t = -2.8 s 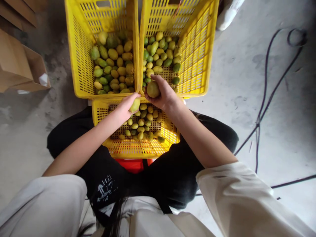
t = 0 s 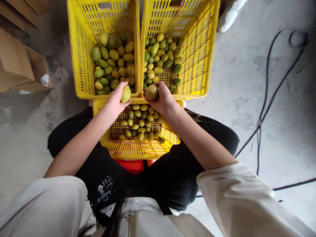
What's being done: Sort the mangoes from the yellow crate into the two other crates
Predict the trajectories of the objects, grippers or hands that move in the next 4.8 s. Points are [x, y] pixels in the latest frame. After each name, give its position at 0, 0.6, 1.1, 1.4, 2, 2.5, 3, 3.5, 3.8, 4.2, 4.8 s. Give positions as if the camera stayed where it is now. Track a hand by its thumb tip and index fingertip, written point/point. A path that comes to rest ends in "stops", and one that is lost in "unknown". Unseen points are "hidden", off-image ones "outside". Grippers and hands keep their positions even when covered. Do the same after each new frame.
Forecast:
yellow-green mango: hidden [126, 95] [126, 93] [125, 94] [126, 94] [122, 93] [116, 96] [119, 93] [123, 89] [127, 86] [126, 89]
yellow-green mango: [152, 92] [152, 92] [151, 91] [154, 91] [150, 90] [152, 90] [150, 91] [151, 91] [152, 84] [147, 86] [153, 87]
right hand: [151, 79]/[150, 83] [152, 80]/[148, 82] [151, 80]/[149, 82] [153, 77]/[152, 81] [151, 77]/[147, 82] [151, 70]/[148, 79] [149, 72]/[149, 82] [151, 79]/[152, 79] [154, 71]/[146, 77] [146, 74]/[150, 77] [155, 70]/[152, 78]

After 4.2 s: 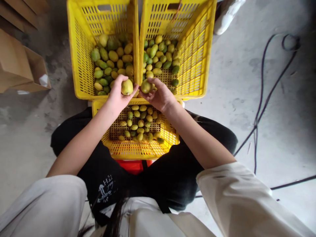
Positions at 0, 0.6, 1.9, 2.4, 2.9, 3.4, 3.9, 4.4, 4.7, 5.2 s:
yellow-green mango: [127, 87] [126, 90] [121, 90] [119, 91] [119, 92] [120, 91] [120, 92] stops
yellow-green mango: [147, 86] [152, 87] [152, 87] [152, 88] [150, 90] [150, 89] [151, 88] stops
left hand: [126, 73]/[123, 73] [119, 78]/[124, 79] [113, 71]/[118, 79] [114, 71]/[116, 80] [121, 78]/[116, 79] [124, 76]/[121, 79] [121, 80]/[117, 82] [124, 79]/[120, 83] [119, 80]/[118, 82] [124, 78]/[118, 82]
right hand: [145, 74]/[150, 78] [154, 71]/[151, 79] [152, 70]/[149, 80] [152, 69]/[148, 83] [147, 74]/[148, 79] [145, 71]/[147, 81] [147, 71]/[149, 81] [147, 75]/[152, 80] [153, 73]/[151, 80] [150, 71]/[153, 78]

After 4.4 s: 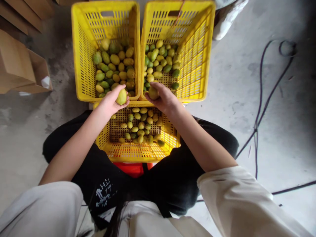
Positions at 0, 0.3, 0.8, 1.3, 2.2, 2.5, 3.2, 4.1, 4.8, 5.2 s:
yellow-green mango: [121, 97] [121, 96] [122, 96] [121, 97] [120, 95] [120, 95] [124, 93] [120, 94] [120, 92] [118, 89]
left hand: [126, 82]/[122, 86] [121, 83]/[120, 85] [126, 81]/[120, 85] [123, 78]/[123, 85] [115, 81]/[119, 84] [116, 76]/[120, 85] [124, 80]/[120, 79] [125, 81]/[120, 81] [120, 74]/[123, 80] [120, 70]/[119, 76]
right hand: [148, 79]/[153, 83] [155, 77]/[152, 83] [152, 75]/[154, 81] [154, 74]/[155, 82] [154, 70]/[153, 84] [150, 75]/[154, 83] [150, 76]/[154, 80] [156, 73]/[153, 82] [153, 72]/[153, 82] [155, 75]/[153, 84]

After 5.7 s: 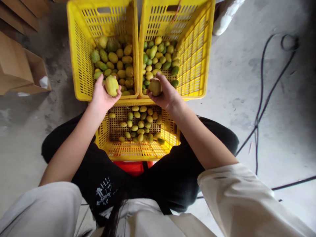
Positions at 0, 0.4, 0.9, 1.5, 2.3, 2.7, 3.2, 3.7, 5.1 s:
yellow-green mango: [112, 86] [115, 84] [115, 90] [115, 89] [121, 92] [122, 93] [120, 91] [119, 93] [123, 96]
left hand: [105, 70]/[109, 72] [111, 73]/[110, 76] [116, 76]/[112, 76] [113, 73]/[116, 77] [124, 78]/[120, 83] [125, 82]/[123, 81] [118, 74]/[121, 80] [125, 72]/[120, 82] [130, 86]/[121, 85]
right hand: [153, 70]/[153, 80] [154, 72]/[155, 75] [153, 65]/[155, 75] [157, 67]/[154, 77] [151, 73]/[155, 79] [153, 76]/[151, 80] [156, 70]/[151, 79] [154, 67]/[153, 76] [150, 68]/[151, 75]

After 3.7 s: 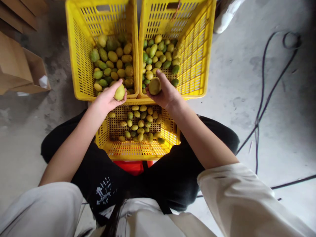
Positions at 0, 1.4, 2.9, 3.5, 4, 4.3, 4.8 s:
left hand: [125, 71]/[120, 81] [129, 85]/[121, 84] [126, 75]/[121, 81] [123, 78]/[118, 81] [131, 80]/[125, 84] [123, 73]/[123, 79] [127, 74]/[124, 79]

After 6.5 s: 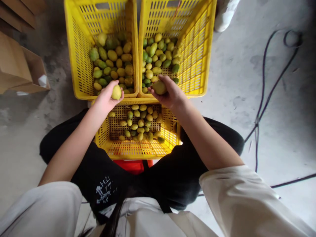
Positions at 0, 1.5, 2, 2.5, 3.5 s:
yellow-green mango: [116, 92] [107, 83] hidden hidden hidden
yellow-green mango: [159, 88] [167, 78] hidden hidden hidden
left hand: [122, 76]/[115, 81] [99, 77]/[104, 74] [100, 62]/[109, 65] [120, 126]/[121, 126] [117, 120]/[119, 118]
right hand: [156, 74]/[156, 78] [167, 74]/[165, 75] [176, 69]/[163, 70] unknown

